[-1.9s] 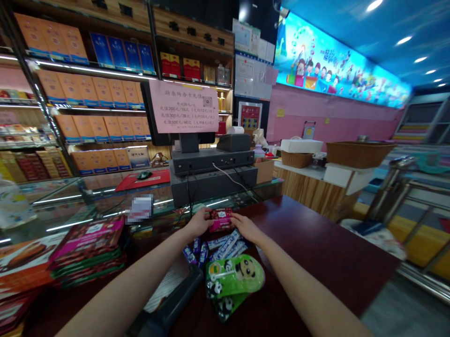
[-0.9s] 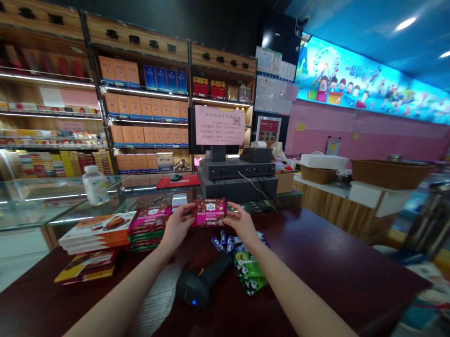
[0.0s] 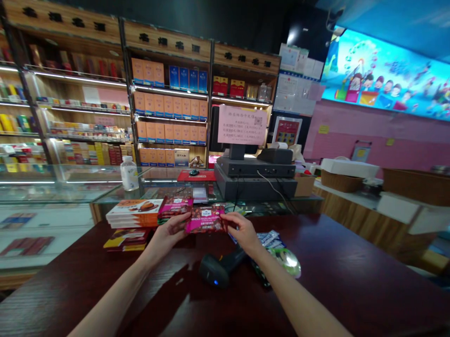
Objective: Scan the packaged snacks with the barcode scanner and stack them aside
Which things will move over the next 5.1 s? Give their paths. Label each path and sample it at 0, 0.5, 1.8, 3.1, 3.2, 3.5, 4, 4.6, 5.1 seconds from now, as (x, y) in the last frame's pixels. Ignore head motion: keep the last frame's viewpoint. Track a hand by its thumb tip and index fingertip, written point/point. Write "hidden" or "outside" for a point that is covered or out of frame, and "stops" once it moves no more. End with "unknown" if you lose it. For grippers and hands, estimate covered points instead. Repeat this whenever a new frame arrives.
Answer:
pink snack packet: (206, 219) (205, 220) (193, 232) (186, 236) (185, 236) (185, 238) (182, 236) (182, 235) (186, 237)
black barcode scanner: (220, 268) (220, 268) (220, 268) (221, 267) (220, 267) (218, 267) (219, 242) (220, 243) (219, 271)
left hand: (189, 232)/(192, 215) (186, 224)/(183, 230) (185, 245)/(182, 214) (173, 248)/(177, 223) (172, 247)/(176, 223) (171, 248)/(175, 224) (167, 248)/(172, 222) (168, 246)/(171, 222) (172, 248)/(175, 224)
right hand: (227, 226)/(220, 217) (220, 222)/(223, 228) (207, 224)/(208, 229) (241, 268)/(221, 250) (238, 276)/(219, 252) (230, 276)/(216, 254) (228, 253)/(218, 231) (228, 255)/(217, 230) (231, 279)/(216, 253)

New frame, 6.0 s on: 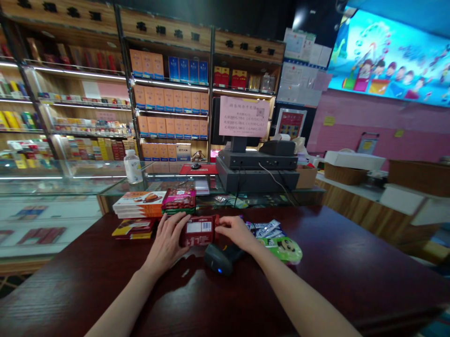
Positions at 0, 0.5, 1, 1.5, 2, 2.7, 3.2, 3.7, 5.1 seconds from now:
pink snack packet: (199, 231) (200, 229) (201, 220) (195, 215) (184, 210) (181, 191) stops
left hand: (184, 240)/(189, 217) (190, 243)/(186, 212) (184, 226)/(182, 227) (174, 219)/(178, 219) (161, 216)/(167, 212) (165, 201)/(166, 186) (166, 200)/(170, 190) (166, 201)/(170, 191) (209, 213)/(217, 211)
right hand: (215, 229)/(214, 229) (216, 224)/(216, 229) (218, 217)/(218, 221) (219, 220)/(211, 211) (202, 222)/(201, 207) (193, 203)/(192, 188) (190, 201)/(190, 191) (190, 202)/(191, 192) (247, 218)/(238, 208)

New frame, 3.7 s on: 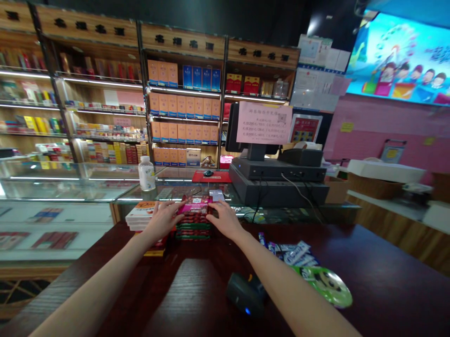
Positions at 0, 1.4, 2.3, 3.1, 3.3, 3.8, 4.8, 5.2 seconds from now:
purple candy stick: hidden (262, 251) (261, 249) (253, 247) (247, 246) (238, 241) (230, 241) (229, 242)
left hand: (181, 214)/(185, 202) (231, 233)/(239, 230) (258, 244)/(268, 240) (247, 241)/(251, 240) (239, 241)/(244, 240) (231, 240)/(238, 229) (222, 250)/(226, 236) (220, 249)/(223, 241)
right hand: (208, 216)/(208, 204) (275, 240)/(263, 227) (292, 245)/(278, 235) (283, 242)/(270, 233) (273, 242)/(261, 233) (246, 247)/(240, 235) (240, 237)/(236, 235) (239, 234)/(235, 238)

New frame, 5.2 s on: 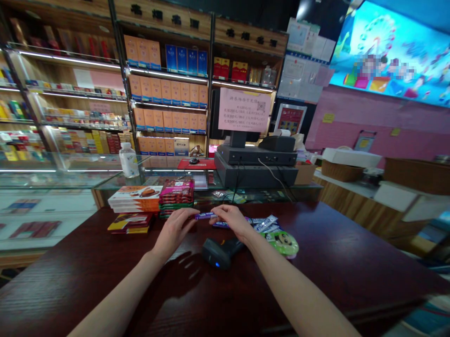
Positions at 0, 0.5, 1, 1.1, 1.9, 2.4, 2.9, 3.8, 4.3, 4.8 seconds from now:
black barcode scanner: (221, 252) (221, 252) (222, 252) (221, 252) (217, 226) (217, 224) (218, 225) (222, 253) stops
purple candy stick: (205, 215) (198, 216) (190, 214) (189, 214) (185, 214) (183, 212) (183, 213) (186, 214) (189, 216) (192, 218)
left hand: (195, 221)/(199, 214) (188, 219)/(189, 215) (180, 218)/(182, 214) (180, 218)/(180, 214) (175, 218)/(177, 213) (174, 217)/(175, 213) (174, 217)/(175, 213) (176, 218)/(177, 213) (178, 219)/(180, 215) (181, 221)/(183, 220)
right hand: (212, 208)/(210, 213) (218, 211)/(215, 213) (240, 259)/(222, 237) (238, 260)/(220, 237) (225, 235)/(217, 216) (224, 233)/(217, 211) (225, 235)/(217, 214) (237, 261)/(217, 239) (213, 222)/(209, 214) (201, 222)/(200, 212)

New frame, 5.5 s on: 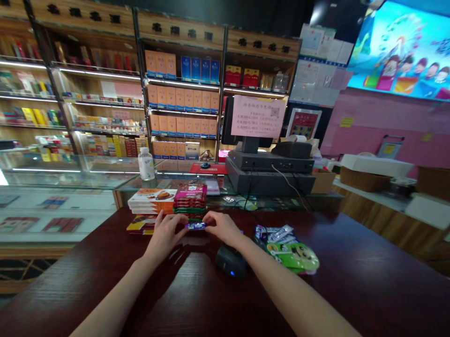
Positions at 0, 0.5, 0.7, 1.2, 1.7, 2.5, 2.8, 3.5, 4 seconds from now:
purple candy stick: (195, 226) (182, 231) (181, 231) (182, 228) (181, 225) (177, 225) stops
purple candy stick: (240, 232) (240, 232) (240, 232) (240, 232) (240, 232) (229, 231) (235, 231) stops
left hand: (186, 228)/(187, 223) (169, 227)/(174, 227) (168, 226)/(174, 227) (168, 229)/(173, 229) (166, 230)/(176, 223) (194, 228)/(205, 221) (210, 228)/(218, 221) (224, 230)/(230, 225) (223, 228)/(227, 224)
right hand: (206, 230)/(202, 224) (187, 245)/(182, 233) (186, 246)/(181, 235) (183, 245)/(184, 238) (182, 242)/(183, 234) (231, 232)/(220, 228) (241, 231)/(230, 229) (250, 234)/(239, 231) (244, 234)/(237, 229)

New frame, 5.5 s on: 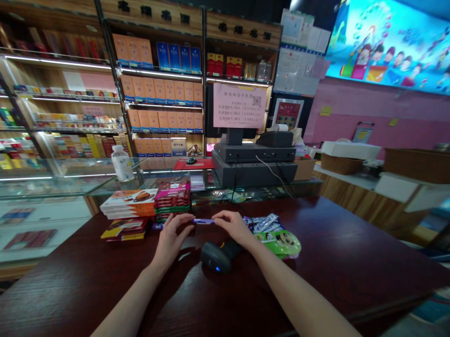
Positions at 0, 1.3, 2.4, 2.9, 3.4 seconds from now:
black barcode scanner: (221, 256) (221, 256) (213, 236) (216, 233) (223, 249)
purple candy stick: (203, 221) (203, 223) (187, 218) stops
left hand: (192, 225)/(192, 219) (192, 227)/(195, 223) (174, 219)/(178, 215) stops
right hand: (215, 220)/(212, 220) (211, 218)/(208, 222) (230, 241)/(215, 224) (228, 240)/(218, 225) (238, 252)/(223, 237)

